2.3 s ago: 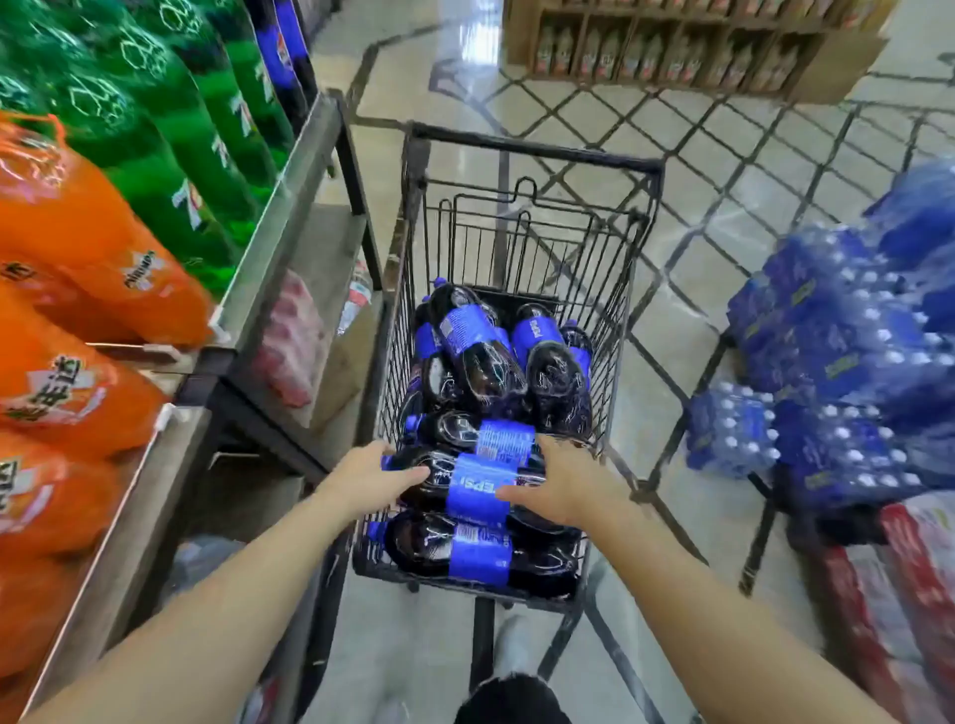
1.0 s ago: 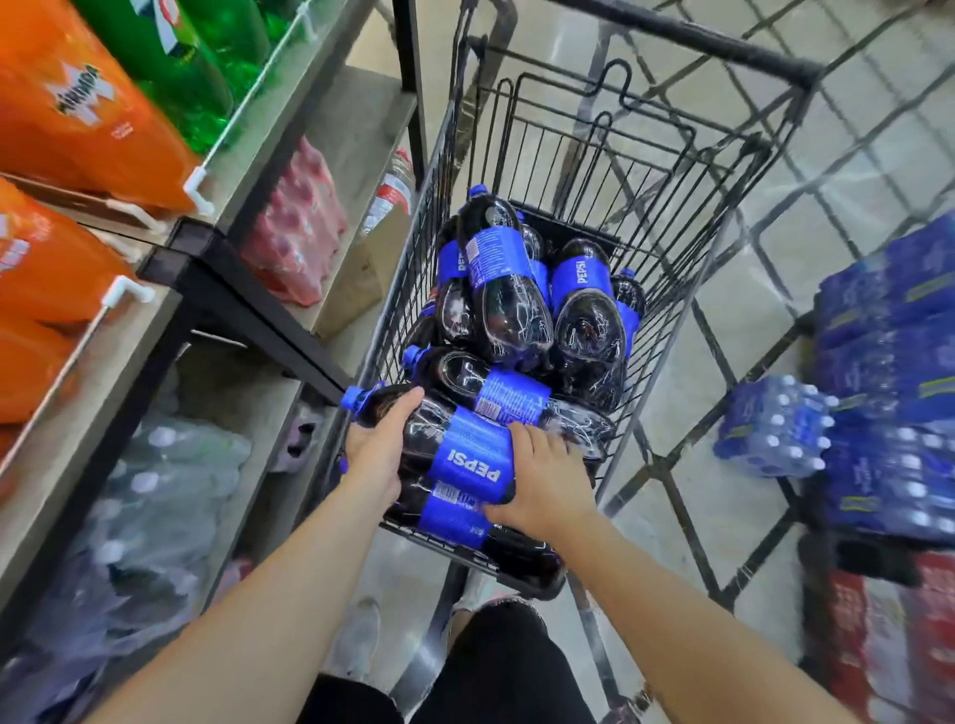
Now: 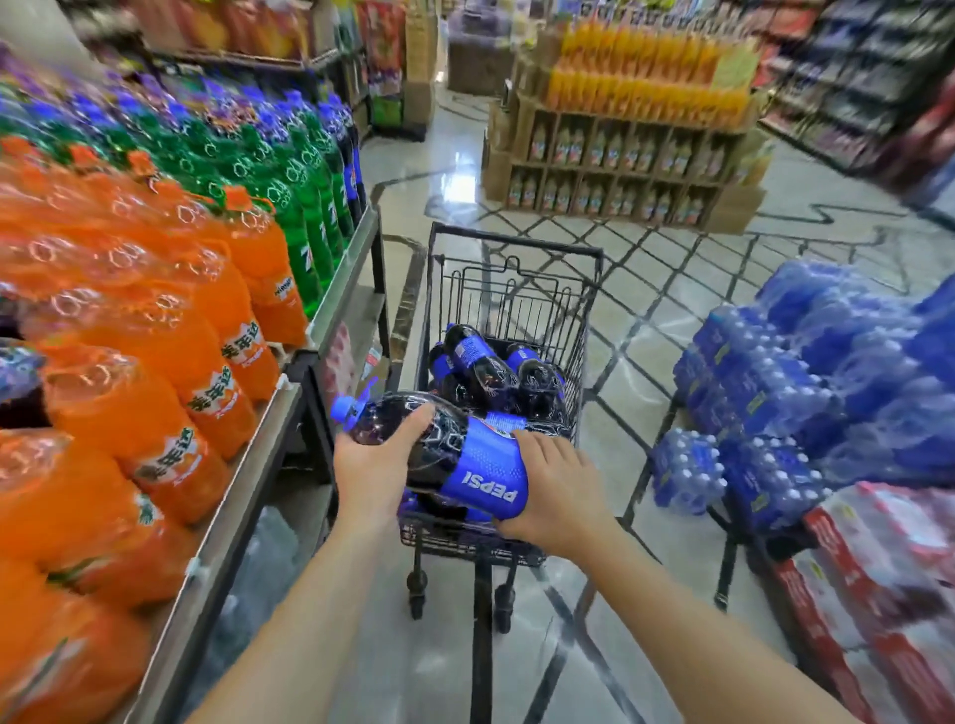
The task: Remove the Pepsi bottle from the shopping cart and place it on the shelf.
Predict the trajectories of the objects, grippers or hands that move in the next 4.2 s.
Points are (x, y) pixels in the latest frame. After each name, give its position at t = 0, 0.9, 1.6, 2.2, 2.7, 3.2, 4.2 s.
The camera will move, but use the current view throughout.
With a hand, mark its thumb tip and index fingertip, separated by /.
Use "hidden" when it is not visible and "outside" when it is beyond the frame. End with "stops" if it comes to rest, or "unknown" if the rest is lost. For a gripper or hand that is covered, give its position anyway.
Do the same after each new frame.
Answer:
large Pepsi bottle: (460, 455) hidden hidden hidden outside outside outside
right hand: (495, 524)/(518, 445) outside unknown

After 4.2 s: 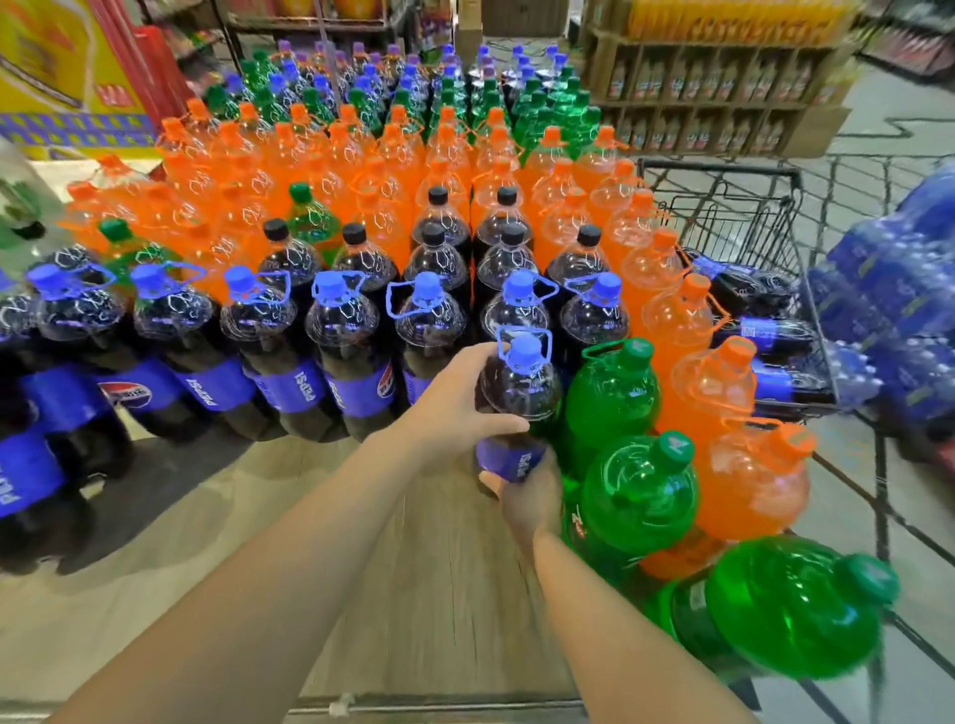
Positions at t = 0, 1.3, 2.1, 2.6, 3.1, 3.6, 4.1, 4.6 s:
left hand: (526, 425)/(509, 351) outside/(792, 715) outside outside outside/(927, 356) (925, 369)/(852, 338) (831, 343)/(762, 347) (750, 357)/(698, 391)
right hand: (487, 487)/(521, 448) outside outside outside outside (946, 388)/(930, 337) (838, 371)/(823, 337) (796, 386)/(775, 356)

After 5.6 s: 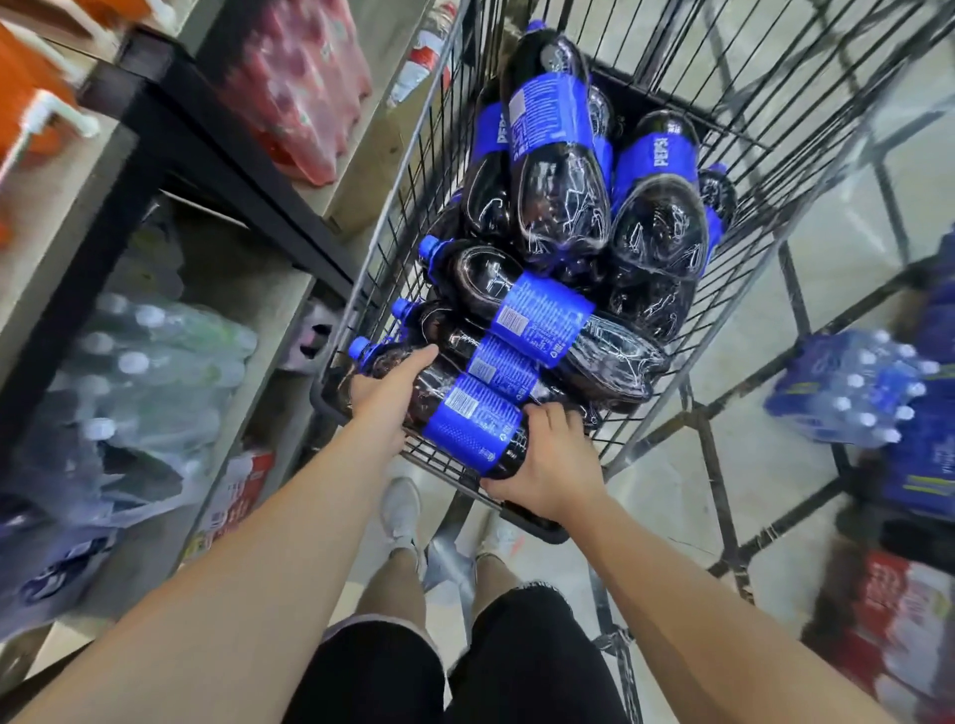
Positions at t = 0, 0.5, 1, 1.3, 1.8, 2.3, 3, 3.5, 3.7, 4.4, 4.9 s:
large Pepsi bottle: (460, 413) (467, 389) (448, 461) (349, 689) hidden hidden hidden hidden hidden outside outside
left hand: (445, 349)/(400, 367) (464, 318)/(408, 309) (432, 376)/(344, 318) outside/(169, 473) unknown
right hand: (481, 482)/(528, 410) (474, 483)/(535, 406) (433, 601)/(564, 480) outside/(554, 688) outside unknown

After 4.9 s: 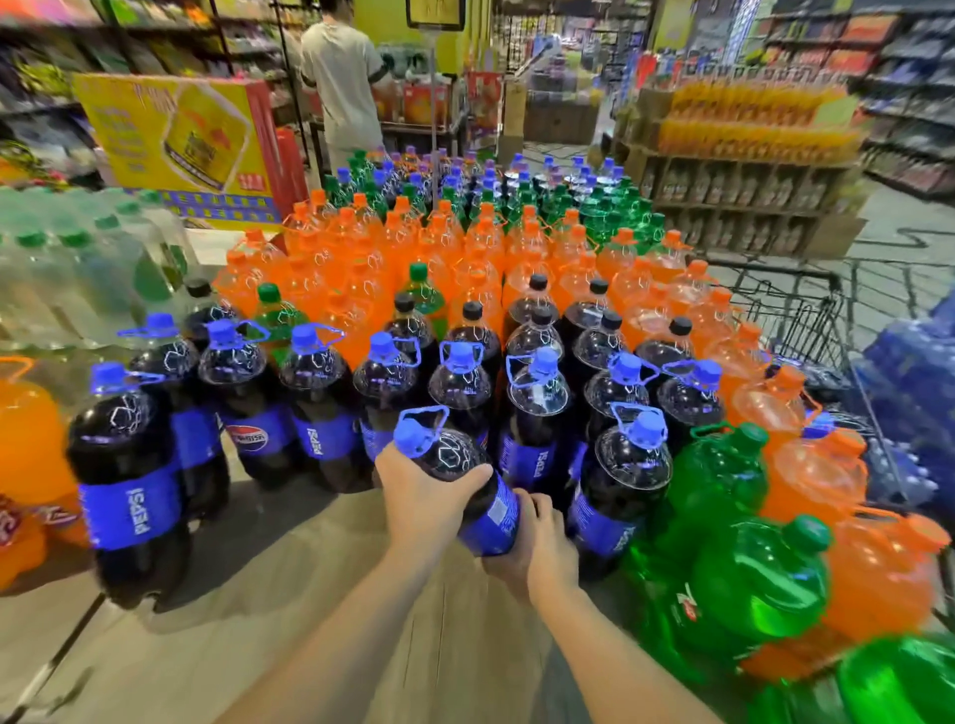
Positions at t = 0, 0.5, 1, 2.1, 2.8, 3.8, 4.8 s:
large Pepsi bottle: (467, 493) (506, 479) (536, 481) (532, 506) (532, 506) hidden hidden
left hand: (494, 469)/(431, 447) (528, 483)/(490, 429) (542, 503)/(528, 418) (570, 567)/(583, 469) outside outside outside/(904, 378)
right hand: (474, 557)/(513, 488) (482, 549)/(531, 497) (500, 558)/(531, 512) (655, 697)/(756, 622) outside outside outside

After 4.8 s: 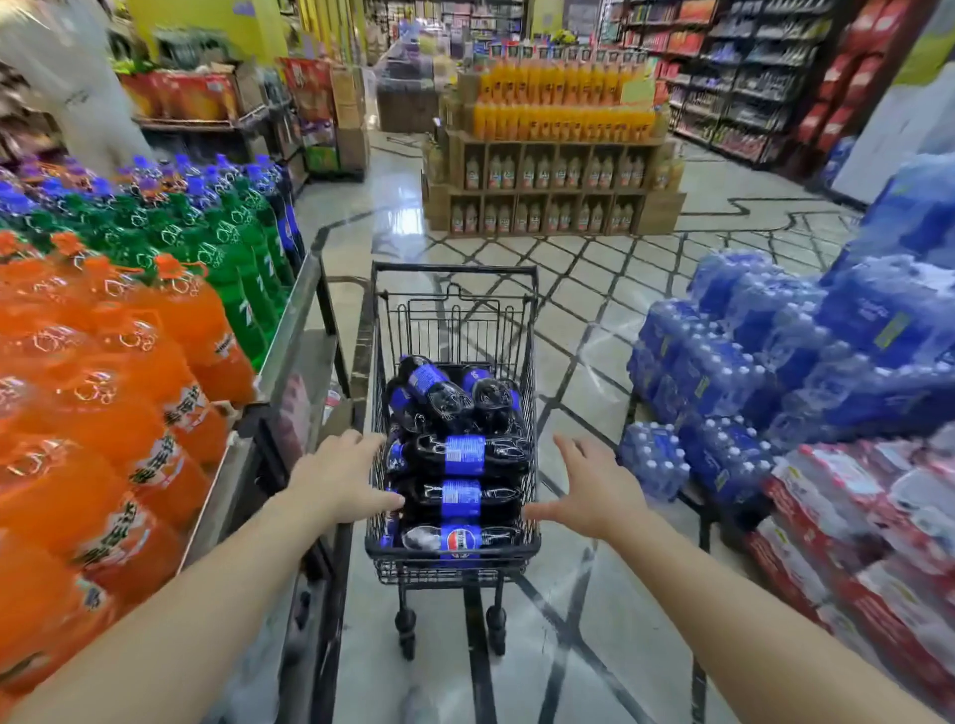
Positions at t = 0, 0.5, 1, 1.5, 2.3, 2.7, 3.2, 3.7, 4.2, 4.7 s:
large Pepsi bottle: (463, 455) (463, 455) (463, 451) (461, 465) (449, 461) (456, 436) (492, 433) (455, 605) outside hidden
left hand: (408, 499)/(385, 433) (430, 427)/(404, 407) (444, 428)/(413, 456) (436, 429)/(426, 457) (428, 423)/(411, 447) (439, 393)/(416, 410) (479, 376)/(440, 392) (411, 562)/(351, 577) outside unknown
right hand: (518, 505)/(555, 428) (483, 435)/(510, 393) (481, 454)/(493, 423) (475, 468)/(490, 444) (471, 478)/(477, 439) (478, 467)/(494, 421) (525, 487)/(540, 415) (542, 675)/(507, 537) outside unknown

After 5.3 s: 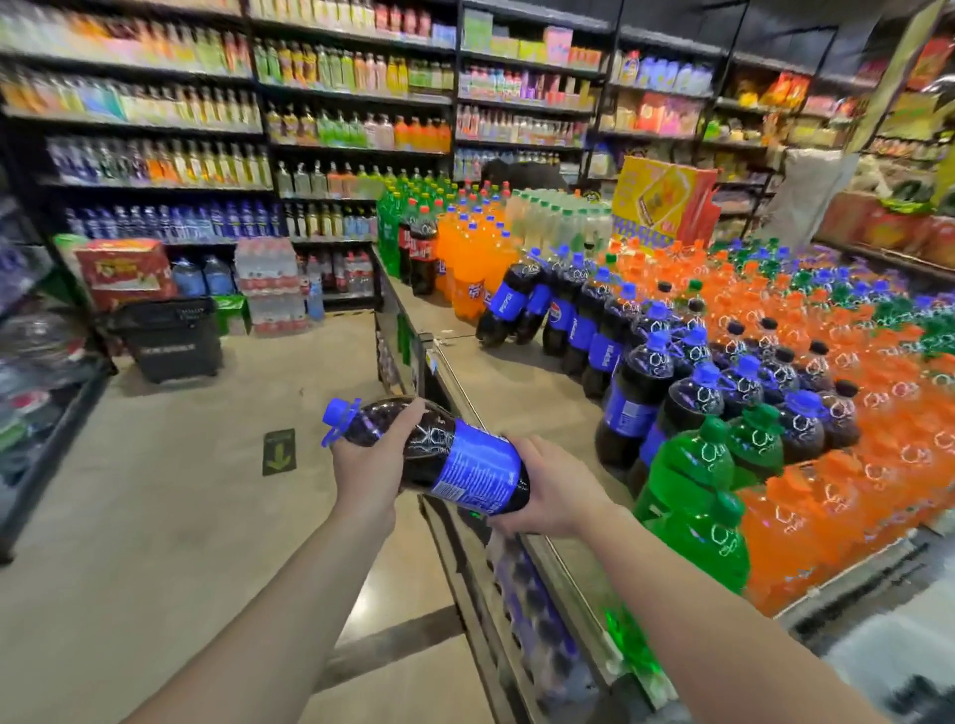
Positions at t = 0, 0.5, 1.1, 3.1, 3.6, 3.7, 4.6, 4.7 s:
large Pepsi bottle: (448, 458) (469, 355) (532, 325) (608, 367) stops
left hand: (422, 406)/(389, 414) (453, 312)/(426, 322) (536, 287)/(520, 297) (606, 350)/(636, 327) (579, 347)/(622, 330) (577, 343)/(611, 329) (569, 448)/(659, 442) (583, 467)/(683, 461)
right hand: (489, 523)/(499, 442) (495, 397)/(504, 344) (525, 357)/(554, 334) (574, 381)/(601, 395) (562, 380)/(606, 409) (561, 383)/(606, 415) (552, 530)/(646, 623) (551, 560)/(653, 676)

